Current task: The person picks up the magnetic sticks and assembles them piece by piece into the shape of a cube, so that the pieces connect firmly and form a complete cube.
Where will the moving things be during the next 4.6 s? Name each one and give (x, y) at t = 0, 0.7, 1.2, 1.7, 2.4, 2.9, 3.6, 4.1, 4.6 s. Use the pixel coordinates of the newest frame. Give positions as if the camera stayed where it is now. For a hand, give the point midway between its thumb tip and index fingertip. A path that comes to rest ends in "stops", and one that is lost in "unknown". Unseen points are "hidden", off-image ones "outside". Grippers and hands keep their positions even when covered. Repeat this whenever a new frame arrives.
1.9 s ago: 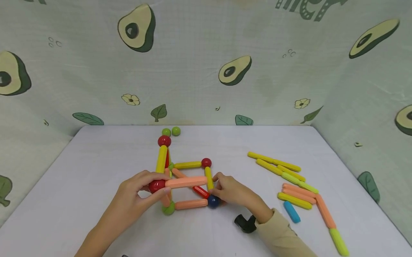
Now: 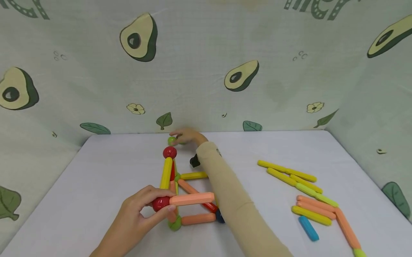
green magnetic ball: (172, 141) (173, 144) (181, 138) (208, 158) (230, 190) (222, 194) stops
right hand: (170, 140) (174, 146) (180, 139) (208, 160) (231, 192) (223, 196) (245, 182) (277, 172) (286, 181)

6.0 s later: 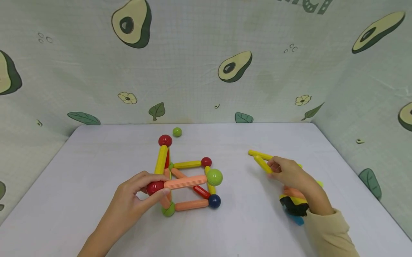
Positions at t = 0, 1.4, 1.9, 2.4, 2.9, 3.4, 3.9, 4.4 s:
yellow magnetic stick: (265, 166) (220, 190) (215, 193) stops
short blue magnetic stick: (298, 220) (298, 220) (298, 220) (298, 220) (298, 220) (298, 220) (294, 215) (290, 214)
right hand: (270, 175) (220, 197) (214, 198) (215, 198) (253, 188) (299, 210) (299, 220) (295, 218)

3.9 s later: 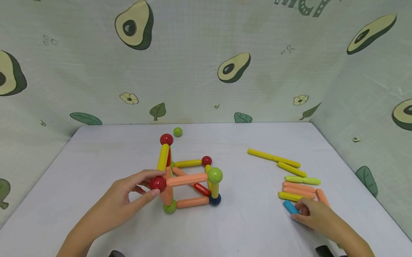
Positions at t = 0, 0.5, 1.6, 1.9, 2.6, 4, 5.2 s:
short blue magnetic stick: (292, 209) (288, 209) (198, 203) (181, 200) (177, 190) stops
left hand: (163, 187) (163, 186) (163, 186) (163, 187) (166, 187) (173, 187) (174, 186)
right hand: (297, 217) (293, 215) (201, 209) (183, 206) (176, 185) (274, 168) (293, 174)

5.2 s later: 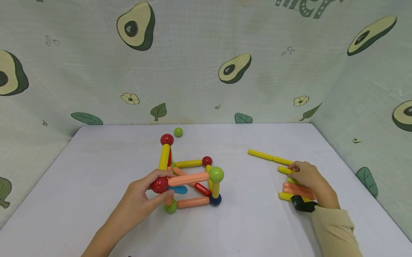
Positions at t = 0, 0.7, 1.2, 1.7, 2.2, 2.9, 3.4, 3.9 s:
yellow magnetic stick: (288, 171) (287, 169) (254, 186) (211, 206) (195, 197) (194, 194) (199, 195) (199, 195)
right hand: (294, 174) (290, 172) (255, 190) (212, 211) (194, 202) (196, 197) (225, 189) (213, 195)

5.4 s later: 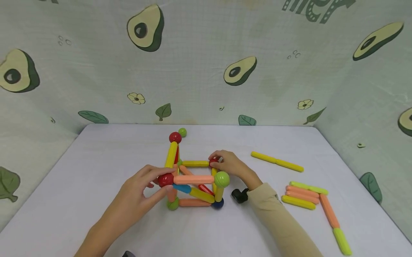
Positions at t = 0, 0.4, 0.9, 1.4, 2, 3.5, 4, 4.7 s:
magnetic stick cube frame: (192, 178) (198, 177) (205, 175) (204, 170) (202, 165) stops
green magnetic ball: (222, 179) (221, 191) (209, 196) (185, 183) (183, 173) stops
yellow magnetic stick: (219, 194) (218, 204) (207, 210) (186, 197) (184, 188) stops
short blue magnetic stick: (182, 188) (184, 182) (187, 172) hidden hidden hidden hidden hidden
left hand: (173, 182) (176, 171) (184, 157) (183, 142) (182, 136) (185, 176) stops
right hand: (211, 164) (227, 174) (240, 194) (230, 202) (227, 194) (231, 190) (267, 162) (279, 170)

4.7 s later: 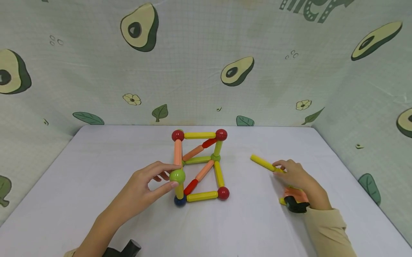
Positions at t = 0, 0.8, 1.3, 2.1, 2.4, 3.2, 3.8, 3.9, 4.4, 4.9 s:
yellow magnetic stick: (282, 172) (281, 177) (282, 174) (265, 174) (244, 181) (199, 179) (204, 173) stops
yellow magnetic stick: (263, 162) (263, 175) (252, 196) stops
right hand: (277, 172) (281, 181) (282, 178) (261, 162) (236, 173) (191, 184) (208, 178) (212, 177) (227, 174) (219, 176)

